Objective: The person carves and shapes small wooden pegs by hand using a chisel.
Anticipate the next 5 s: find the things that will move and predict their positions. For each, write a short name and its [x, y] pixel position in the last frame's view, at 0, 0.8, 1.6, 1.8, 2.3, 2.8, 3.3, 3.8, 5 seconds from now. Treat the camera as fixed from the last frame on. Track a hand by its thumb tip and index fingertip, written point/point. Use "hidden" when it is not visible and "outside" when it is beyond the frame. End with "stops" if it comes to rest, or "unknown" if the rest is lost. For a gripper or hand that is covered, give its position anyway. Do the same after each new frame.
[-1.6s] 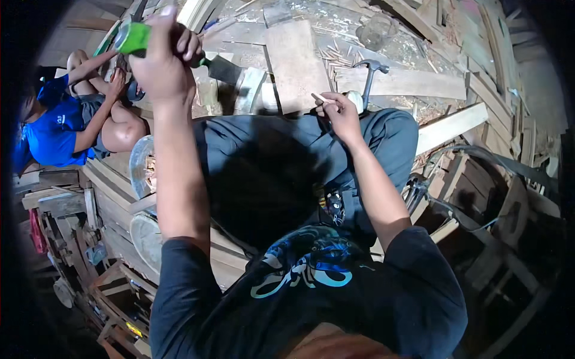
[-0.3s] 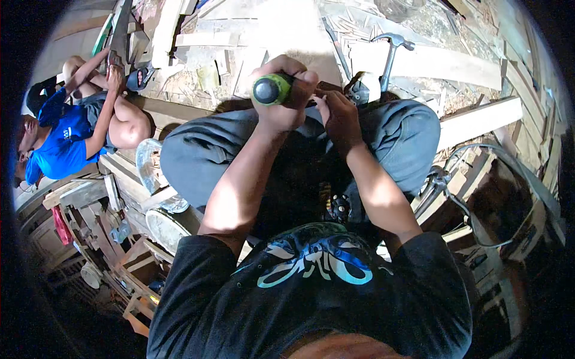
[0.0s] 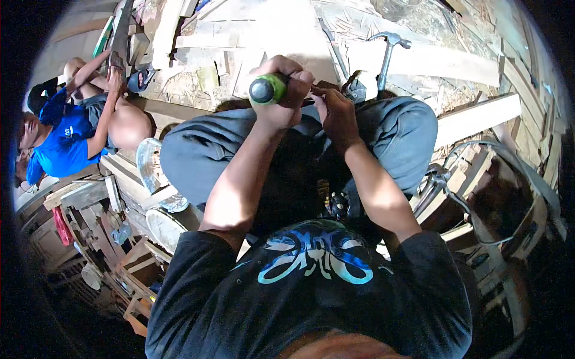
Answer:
green-handled chisel: [273, 88] [263, 89] [276, 83] [272, 89] [278, 81] [300, 97] [229, 92] [285, 76] [195, 93]
left hand: [295, 68]/[292, 75] [301, 69]/[295, 78] [306, 68]/[303, 77] [307, 73]/[299, 77] [303, 70]/[295, 73] [322, 82]/[314, 87] [249, 61]/[245, 71] [306, 65]/[302, 69] [210, 57]/[203, 65]
right hand: [317, 96]/[316, 90] [318, 93]/[317, 89] [317, 92]/[317, 87] [316, 92]/[316, 88] [318, 90]/[318, 89] [318, 90]/[318, 89] [323, 89]/[323, 85] [321, 96]/[322, 92] [330, 88]/[327, 82]

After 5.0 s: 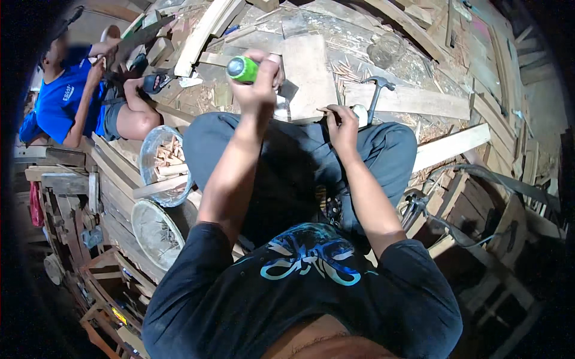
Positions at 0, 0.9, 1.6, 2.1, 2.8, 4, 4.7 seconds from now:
green-handled chisel: [253, 74] [285, 89] [294, 94] [285, 88] [296, 84] [277, 86] [297, 91]
left hand: [274, 53]/[267, 56] [305, 74]/[301, 78] [310, 77]/[308, 84] [303, 74]/[300, 77] [312, 73]/[309, 78] [295, 71]/[292, 77] [311, 82]/[309, 86]

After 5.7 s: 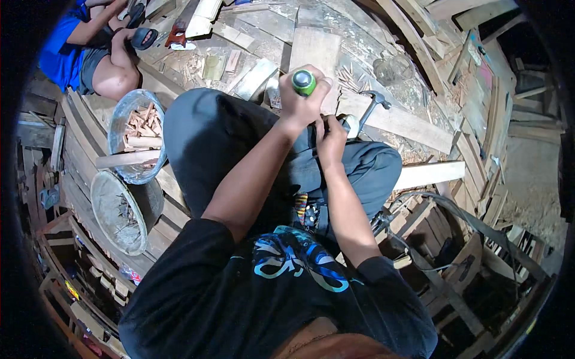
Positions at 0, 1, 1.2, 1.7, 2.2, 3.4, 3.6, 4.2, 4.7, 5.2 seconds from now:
green-handled chisel: [305, 83] [311, 95] [305, 92] [310, 89] [274, 73] [247, 5] [247, 6] [254, 6] [259, 10] [260, 10]
small wooden peg: hidden hidden hidden hidden [319, 108] [378, 99] [374, 95] stops
left hand: [326, 77]/[323, 83] [331, 89]/[328, 93] [329, 86]/[326, 91] [333, 87]/[329, 89] [284, 49]/[279, 49] outside outside outside/[276, 3] [290, 1]/[280, 4] [294, 0]/[286, 10]
right hand: [319, 116]/[323, 120] [320, 113]/[324, 119] [320, 115]/[324, 120] [319, 114]/[323, 120] [329, 109]/[330, 114] [383, 95]/[384, 88] [378, 95]/[382, 86] [373, 97]/[381, 86] stops

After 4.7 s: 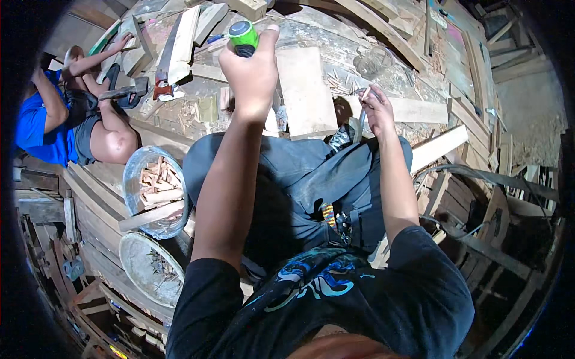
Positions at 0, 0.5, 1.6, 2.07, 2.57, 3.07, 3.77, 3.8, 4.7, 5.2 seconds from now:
green-handled chisel: [244, 45] [246, 45] [282, 100] [310, 101] [294, 99] [302, 97] [314, 98] stops
small wooden peg: [366, 93] [365, 93] [322, 126] [324, 126] [326, 126] hidden hidden hidden hidden hidden
left hand: [271, 29]/[262, 35] [274, 28]/[269, 38] [293, 73]/[290, 81] [321, 86]/[321, 94] [311, 82]/[311, 91] [317, 84]/[317, 93] [323, 85]/[322, 93] [323, 85]/[322, 93] [328, 87]/[325, 94] [327, 86]/[325, 94]
right hand: [366, 95]/[369, 83] [364, 95]/[368, 83] [331, 124]/[329, 120] [329, 129]/[329, 126] [327, 127]/[330, 126] [326, 125]/[330, 125] [324, 125]/[328, 126] [324, 126]/[328, 126] [324, 129]/[323, 124] [324, 131]/[321, 125]

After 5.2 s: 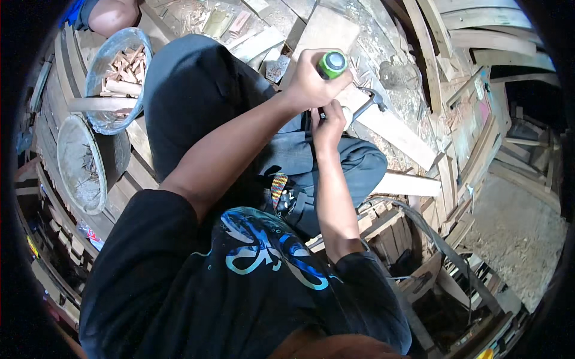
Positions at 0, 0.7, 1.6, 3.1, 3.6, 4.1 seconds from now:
green-handled chisel: [332, 67] [325, 56] [328, 59] outside outside [293, 12]
small wooden peg: hidden [315, 101] [315, 103] hidden [470, 216] hidden
left hand: [354, 63]/[346, 69] [349, 56]/[342, 62] [344, 56]/[339, 59] outside outside outside

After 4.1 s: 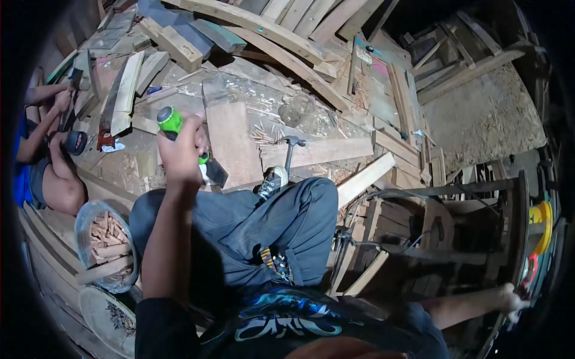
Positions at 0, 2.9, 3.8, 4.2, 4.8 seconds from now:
green-handled chisel: [190, 146] [179, 124] [233, 161] [222, 158] [212, 161]
small wooden peg: hidden hidden [246, 182] [237, 173] [235, 174]
left hand: [198, 110]/[192, 119] [199, 110]/[198, 121] [244, 144]/[237, 148] [234, 145]/[231, 150] [231, 141]/[226, 146]
right hand: [526, 295]/[527, 303] [408, 97]/[403, 85] [239, 180]/[242, 176] [238, 179]/[242, 175] [241, 178]/[240, 170]

